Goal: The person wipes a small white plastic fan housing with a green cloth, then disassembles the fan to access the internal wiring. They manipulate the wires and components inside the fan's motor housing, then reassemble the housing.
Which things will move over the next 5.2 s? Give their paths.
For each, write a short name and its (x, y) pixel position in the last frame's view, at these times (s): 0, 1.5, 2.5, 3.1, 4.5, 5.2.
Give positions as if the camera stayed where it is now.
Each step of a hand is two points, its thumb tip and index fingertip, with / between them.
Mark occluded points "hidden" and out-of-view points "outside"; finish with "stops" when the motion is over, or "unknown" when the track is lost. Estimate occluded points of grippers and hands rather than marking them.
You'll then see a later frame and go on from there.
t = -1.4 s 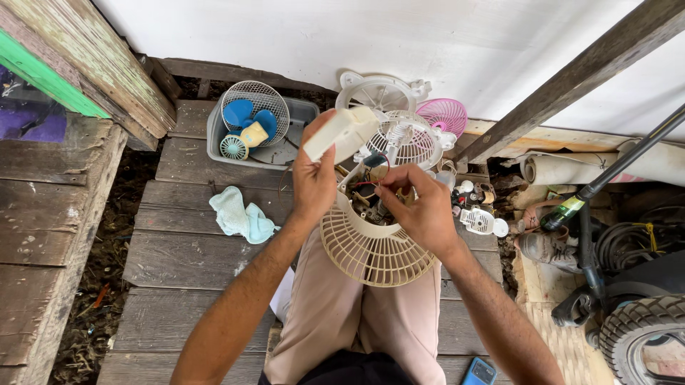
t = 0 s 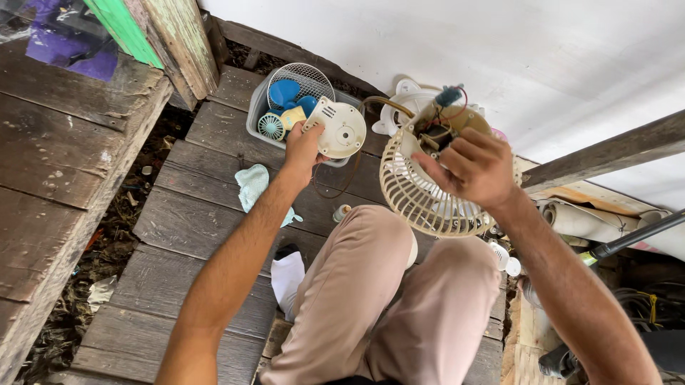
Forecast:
cream fan motor housing with grille: (441, 166) (429, 181) (480, 163) (446, 150) (473, 126) (490, 104)
cream plastic motor cover: (337, 128) (359, 195) (375, 194) stops
small blue-gray switch with wires: (449, 95) (416, 144) hidden hidden (491, 136) (490, 122)
left hand: (321, 126)/(320, 123) (356, 194)/(356, 182) (452, 185)/(449, 125) (437, 186)/(428, 123) (449, 173)/(444, 114) (458, 165)/(448, 99)
right hand: (419, 156)/(460, 177) (398, 184)/(426, 195) (451, 192)/(480, 201) (437, 157)/(446, 149) (460, 165)/(482, 154) (465, 133)/(468, 142)

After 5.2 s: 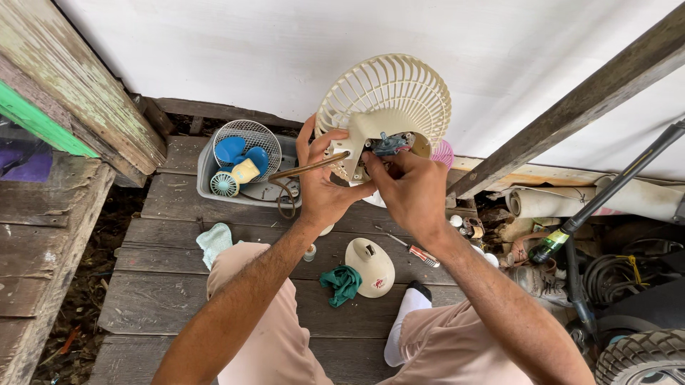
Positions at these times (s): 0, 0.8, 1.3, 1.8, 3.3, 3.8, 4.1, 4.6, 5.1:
cream fan motor housing with grille: (385, 128) (383, 117) (394, 121) (398, 128) (405, 176) (408, 194) (404, 202) (400, 211) (405, 218)
small blue-gray switch with wires: (390, 144) (392, 133) (387, 126) (387, 130) (394, 124) (386, 143) (380, 150) (375, 164) (379, 163)
left hand: (377, 186)/(347, 133) (381, 168)/(347, 124) (384, 172)/(353, 122) (380, 176)/(357, 123) (373, 179)/(361, 140) (373, 192)/(360, 151) (372, 197)/(364, 154) (369, 206)/(370, 160) (371, 212)/(371, 163)
right hand: (369, 159)/(378, 165) (369, 145)/(377, 167) (383, 143)/(392, 137) (375, 149)/(378, 155) (427, 131)/(425, 128) (396, 146)/(393, 133) (387, 147)/(383, 136) (385, 168)/(368, 152) (385, 158)/(374, 150)

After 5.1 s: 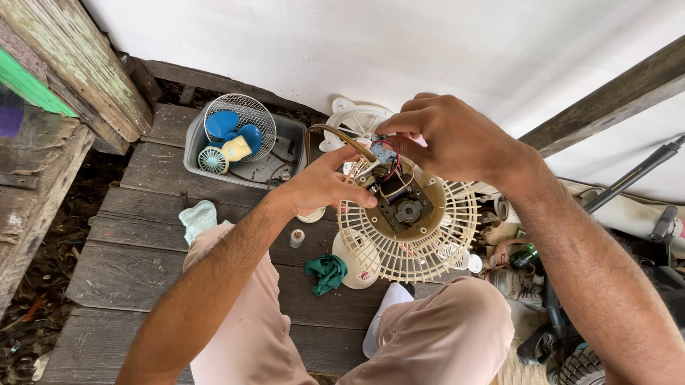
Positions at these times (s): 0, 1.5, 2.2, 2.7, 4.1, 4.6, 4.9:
cream fan motor housing with grille: (405, 212) (366, 212) (358, 225) (350, 231) (343, 237) (343, 241) (350, 238)
small blue-gray switch with wires: (383, 153) (370, 144) (347, 164) (346, 170) (372, 167) (370, 164) (375, 157)
left hand: (370, 203)/(373, 153) (341, 191)/(355, 141) (321, 128)/(344, 144) (338, 153)/(351, 158) (348, 175)/(347, 173) (345, 173)/(342, 177) (350, 169)/(342, 169)
right hand: (390, 149)/(379, 140) (384, 142)/(373, 129) (365, 161)/(350, 149) (372, 168)/(353, 152) (375, 174)/(374, 161) (372, 172)/(374, 159) (378, 164)/(377, 152)

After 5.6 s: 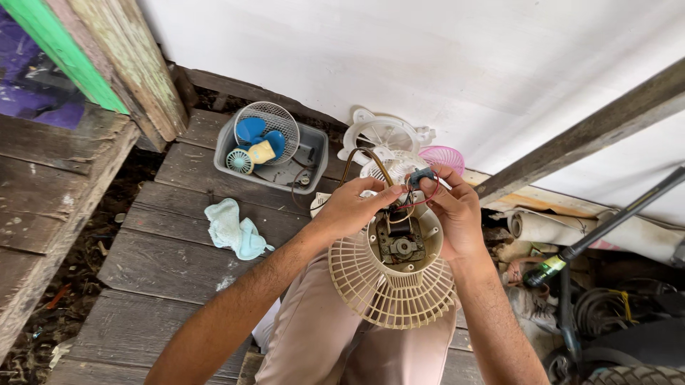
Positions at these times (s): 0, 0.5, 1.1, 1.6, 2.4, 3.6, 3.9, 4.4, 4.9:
cream fan motor housing with grille: (398, 252) (401, 265) (409, 267) (395, 257) (379, 239) (381, 245) (382, 252) (375, 253) (360, 247)
cream plastic motor cover: (321, 204) (321, 204) (321, 204) (321, 204) (323, 210) (324, 144) (356, 130) (383, 149) (374, 149)
small blue-gray switch with wires: (422, 178) (429, 192) (437, 201) (420, 197) (400, 187) (401, 182) (403, 187) (393, 187) (378, 183)
left hand: (399, 189)/(388, 199) (407, 199)/(398, 207) (385, 192)/(384, 199) (341, 202)/(335, 198) (331, 207)/(335, 200) (315, 156)/(311, 141) (337, 152)/(326, 130) (361, 161)/(357, 133) (353, 154)/(346, 135)
right hand: (430, 183)/(431, 171) (440, 197)/(436, 186) (443, 207)/(443, 196) (426, 199)/(425, 192) (405, 189)/(404, 183) (408, 183)/(406, 172) (411, 189)/(412, 181) (400, 192)/(402, 183) (384, 192)/(386, 178)

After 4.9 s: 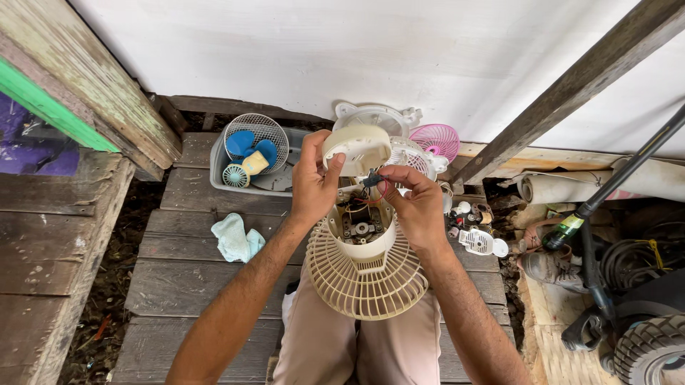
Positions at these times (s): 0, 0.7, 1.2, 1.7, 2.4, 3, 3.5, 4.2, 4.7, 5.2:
cream fan motor housing with grille: (365, 246) (349, 237) (344, 232) (340, 233) (338, 232) stops
cream plastic motor cover: (356, 151) (344, 156) (341, 151) (323, 151) (314, 165) (311, 162) (332, 163) (333, 145) (321, 157) (328, 171)
small blue-gray switch with wires: (372, 180) (354, 168) (349, 168) (343, 169) (344, 169) (343, 168) (344, 168) (346, 168) (348, 172) hidden
left hand: (342, 154)/(332, 136) (342, 161)/(345, 143) (329, 157)/(332, 137) (322, 159)/(324, 141) (325, 165)/(324, 152) (337, 157)/(335, 155) (337, 181)/(341, 156) (345, 150)/(341, 139) (342, 163)/(345, 144) (344, 188)/(347, 154)
right hand: (380, 187)/(380, 173) (362, 173)/(360, 161) (358, 172)/(357, 163) (354, 173)/(352, 163) (353, 171)/(351, 160) (353, 170)/(354, 159) (354, 168)/(358, 159) (358, 169)/(357, 160) (360, 171)/(359, 162) (364, 170)/(365, 161)

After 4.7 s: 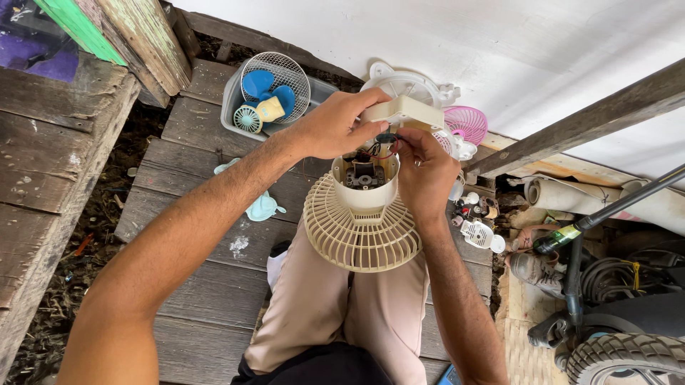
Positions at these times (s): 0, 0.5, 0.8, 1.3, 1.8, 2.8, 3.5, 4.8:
cream plastic motor cover: (404, 113) (404, 129) (402, 124) (399, 135) (400, 132) (402, 115) (403, 128) (382, 114)
left hand: (385, 127)/(392, 107) (379, 155)/(392, 118) (379, 146)/(393, 114) (377, 144)/(391, 119) (380, 141)/(395, 119) (383, 138)/(386, 100) (385, 140)/(387, 112) (359, 138)/(351, 107)
right hand: (399, 140)/(401, 130) (403, 140)/(406, 129) (400, 136)/(407, 127) (401, 143)/(448, 112) (407, 137)/(414, 123) (404, 124)/(405, 114) (407, 131)/(408, 117) (380, 140)/(373, 125)

